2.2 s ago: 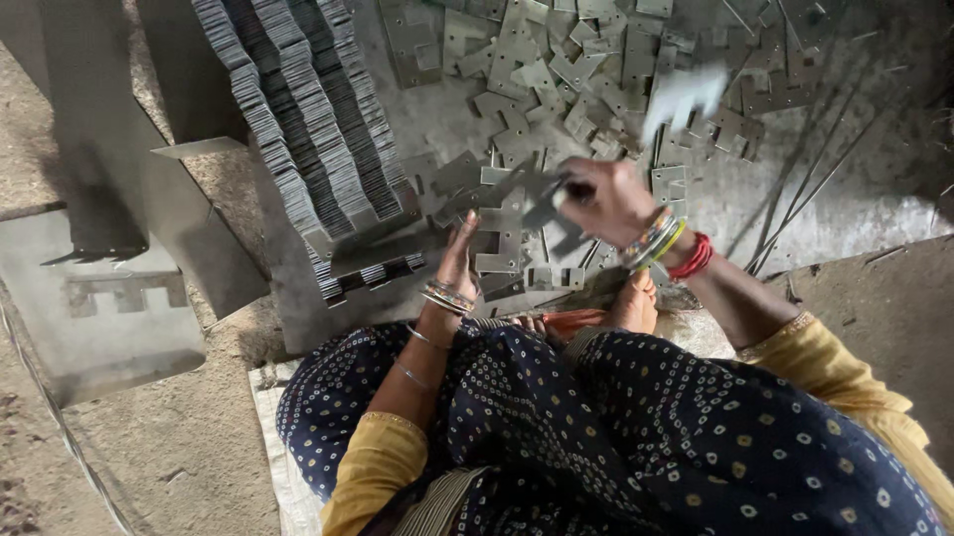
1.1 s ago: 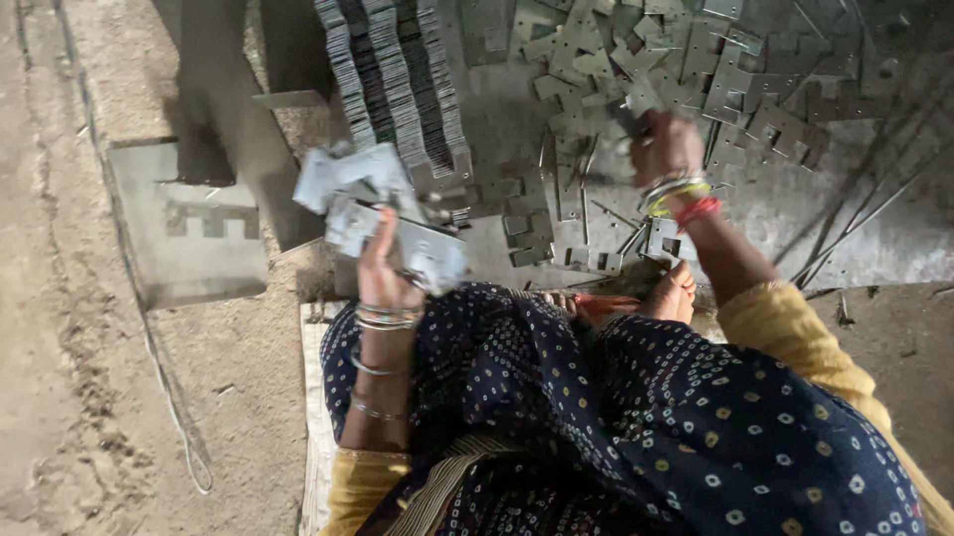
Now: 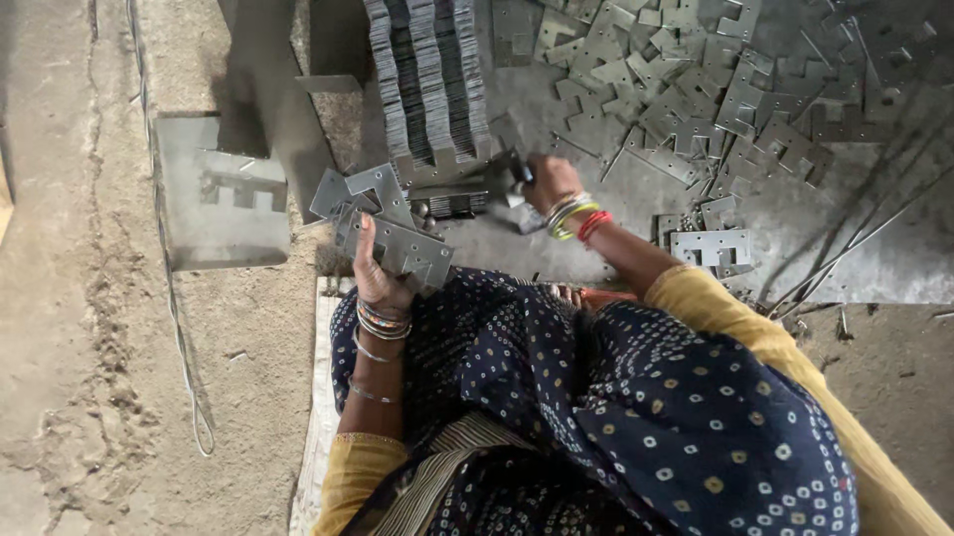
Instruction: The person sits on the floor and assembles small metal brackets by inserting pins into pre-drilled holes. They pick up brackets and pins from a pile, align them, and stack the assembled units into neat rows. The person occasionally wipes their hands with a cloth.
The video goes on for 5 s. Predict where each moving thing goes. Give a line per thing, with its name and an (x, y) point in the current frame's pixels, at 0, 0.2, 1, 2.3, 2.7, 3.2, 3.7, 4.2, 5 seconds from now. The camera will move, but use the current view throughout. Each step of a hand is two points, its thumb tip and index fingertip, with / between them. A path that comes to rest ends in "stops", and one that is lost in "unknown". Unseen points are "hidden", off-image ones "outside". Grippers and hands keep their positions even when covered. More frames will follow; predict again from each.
bunch of E-shaped metal plates: (385, 226) (383, 227) (507, 201) (579, 182) (578, 175) (567, 170) (559, 177) stops
left hand: (362, 216)/(389, 208) (359, 217)/(390, 205) (490, 189)/(506, 185) (565, 199)/(556, 150) (525, 138)/(539, 125) (503, 155)/(501, 139) (482, 171)/(464, 149) (402, 171)/(351, 108) (412, 168)/(353, 106)
right hand: (531, 182)/(532, 166) (622, 153)/(630, 150) (617, 160)/(609, 154) (588, 202)/(599, 170) (581, 195)/(604, 142) (586, 190)/(588, 157) (575, 196)/(578, 159) (577, 197)/(578, 169) (565, 194)/(553, 168)

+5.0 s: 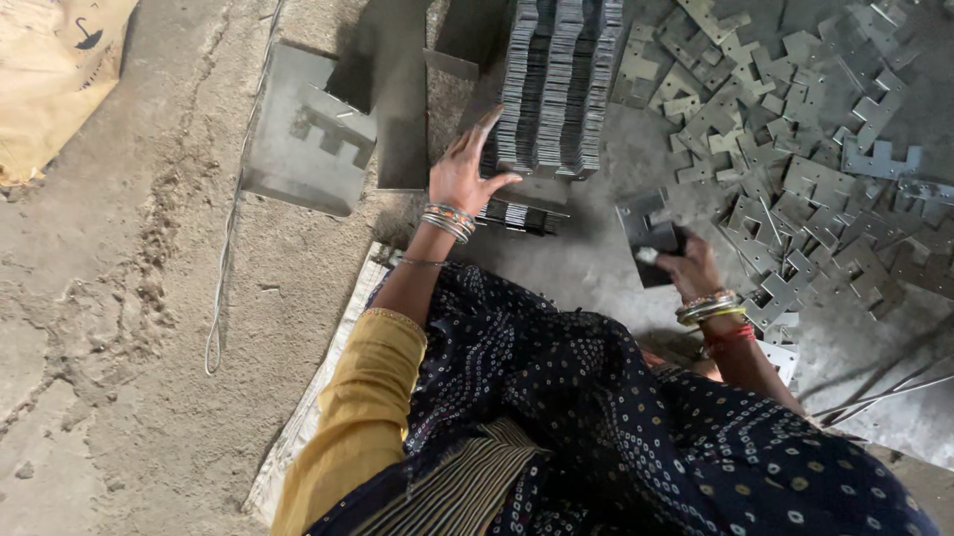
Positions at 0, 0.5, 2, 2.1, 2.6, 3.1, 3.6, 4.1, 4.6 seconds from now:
bunch of E-shaped metal plates: (650, 238) (550, 199) hidden hidden hidden hidden hidden hidden hidden
shiny E-shaped metal plate: (775, 362) (775, 362) (775, 362) (775, 362) (746, 352) hidden hidden hidden hidden
left hand: (520, 182)/(495, 105) (493, 170)/(476, 121) (508, 164)/(490, 147) (520, 174)/(485, 152) (614, 240)/(613, 208) (673, 300)/(675, 292) (657, 264)/(666, 288) (658, 289)/(666, 264) (649, 283)/(654, 278)
right hand: (653, 258)/(649, 228) (575, 234)/(589, 176) (602, 261)/(650, 214) (679, 282)/(705, 244) (753, 337)/(792, 331) (785, 312)/(786, 280) (759, 314)/(750, 286) (732, 341)/(736, 293) (757, 315)/(770, 289)

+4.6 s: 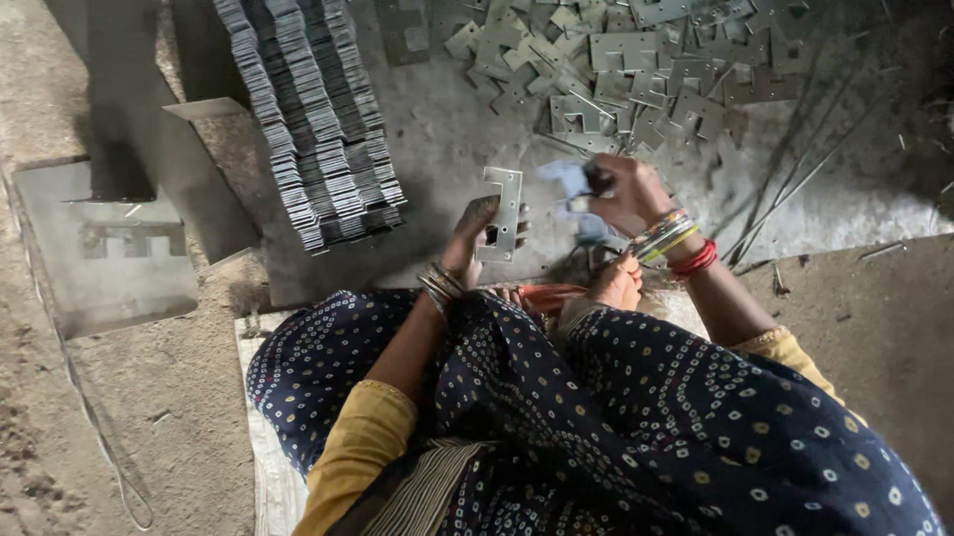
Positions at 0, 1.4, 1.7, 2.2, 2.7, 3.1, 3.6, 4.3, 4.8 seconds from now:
small bunch of E-shaped metal plates: (499, 213) (488, 225) (492, 227) (489, 226) (477, 219) (475, 218) (482, 227) (508, 233) (515, 235)
left hand: (493, 215)/(502, 204) (480, 224)/(491, 210) (495, 232)/(505, 211) (482, 218)/(494, 205) (462, 204)/(480, 199) (459, 203)/(478, 199) (472, 211)/(488, 201) (473, 198)/(522, 209) (488, 199)/(531, 221)
right hand: (588, 199)/(588, 171) (611, 163)/(611, 146) (598, 169)/(600, 145) (603, 165)/(605, 149) (601, 229)/(600, 211) (629, 195)/(628, 176) (606, 171)/(589, 156) (555, 212)/(540, 164) (548, 205)/(536, 189)

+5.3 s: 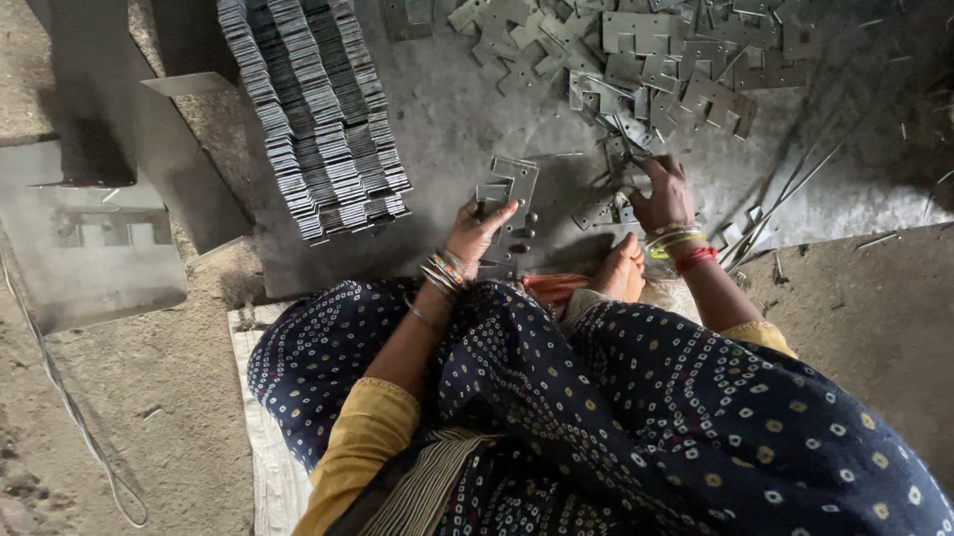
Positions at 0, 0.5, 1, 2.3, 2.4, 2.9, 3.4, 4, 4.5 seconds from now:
small bunch of E-shaped metal plates: (507, 213) (501, 209) (495, 209) (485, 205) (481, 201) (490, 201) (478, 208) (461, 202) (474, 195)
grey E-shaped metal plate: hidden hidden hidden (663, 198) (658, 193) (614, 159) (552, 186) (519, 183) (540, 164)
left hand: (512, 209)/(512, 199) (517, 222)/(509, 199) (511, 210)/(510, 199) (499, 190)/(503, 195) (493, 189)/(498, 187) (496, 220)/(481, 203) (481, 205)/(462, 198) (465, 185)/(448, 193) (473, 175)/(442, 165)
right hand: (633, 191)/(641, 163) (626, 197)/(639, 169) (622, 185)/(630, 160) (660, 208)/(684, 179) (654, 209)/(674, 185) (617, 184)/(621, 161) (572, 201)/(583, 189) (555, 191)/(550, 181) (559, 198)/(562, 187)

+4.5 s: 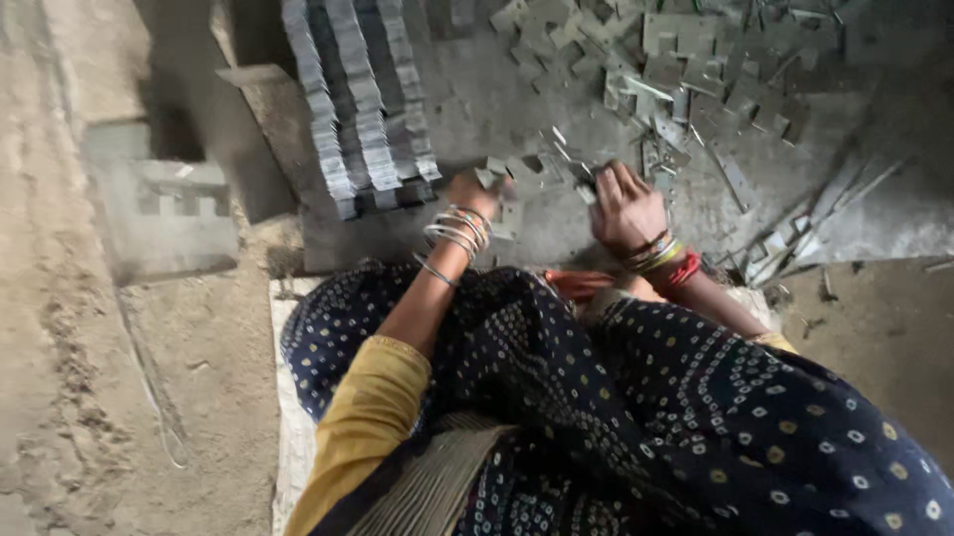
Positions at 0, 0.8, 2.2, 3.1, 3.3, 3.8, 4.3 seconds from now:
small bunch of E-shaped metal plates: (507, 194) (523, 192) (523, 182) (524, 180) (524, 177) (519, 176) (506, 190)
grey E-shaped metal plate: (574, 164) (562, 179) (591, 197) (559, 174) (607, 192) (544, 161) (608, 152)
left hand: (507, 174)/(477, 163) (520, 177)/(507, 184) (526, 177)/(506, 171) (527, 170)/(498, 164) (526, 168)/(500, 168) (519, 170)/(496, 171) (502, 185)/(486, 184)
right hand: (591, 198)/(594, 187) (575, 203)/(572, 189) (582, 200)/(586, 187) (578, 207)/(589, 197) (605, 190)/(618, 168) (583, 210)/(585, 202) (625, 198)/(634, 180)

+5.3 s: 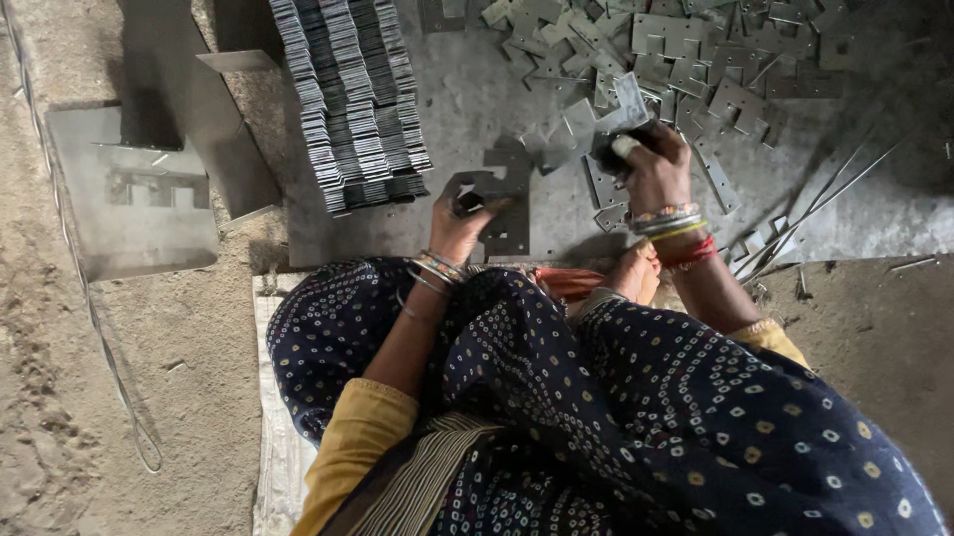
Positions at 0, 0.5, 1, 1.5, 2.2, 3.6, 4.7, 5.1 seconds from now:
small bunch of E-shaped metal plates: (495, 201) (476, 193) (478, 191) (504, 193) (546, 184) (502, 185) (518, 197) (503, 197)
left hand: (504, 205)/(487, 179) (478, 195)/(473, 188) (478, 195)/(475, 183) (483, 187)/(483, 182) (512, 211)/(522, 184) (474, 166)/(474, 163) (507, 213)/(503, 193) (375, 163)/(360, 140)
right hand: (620, 142)/(616, 133) (591, 178)/(621, 137) (615, 153)/(630, 129) (545, 196)/(538, 176) (535, 204)/(556, 175) (588, 156)/(601, 132) (534, 217)/(527, 201) (523, 211)/(524, 198)

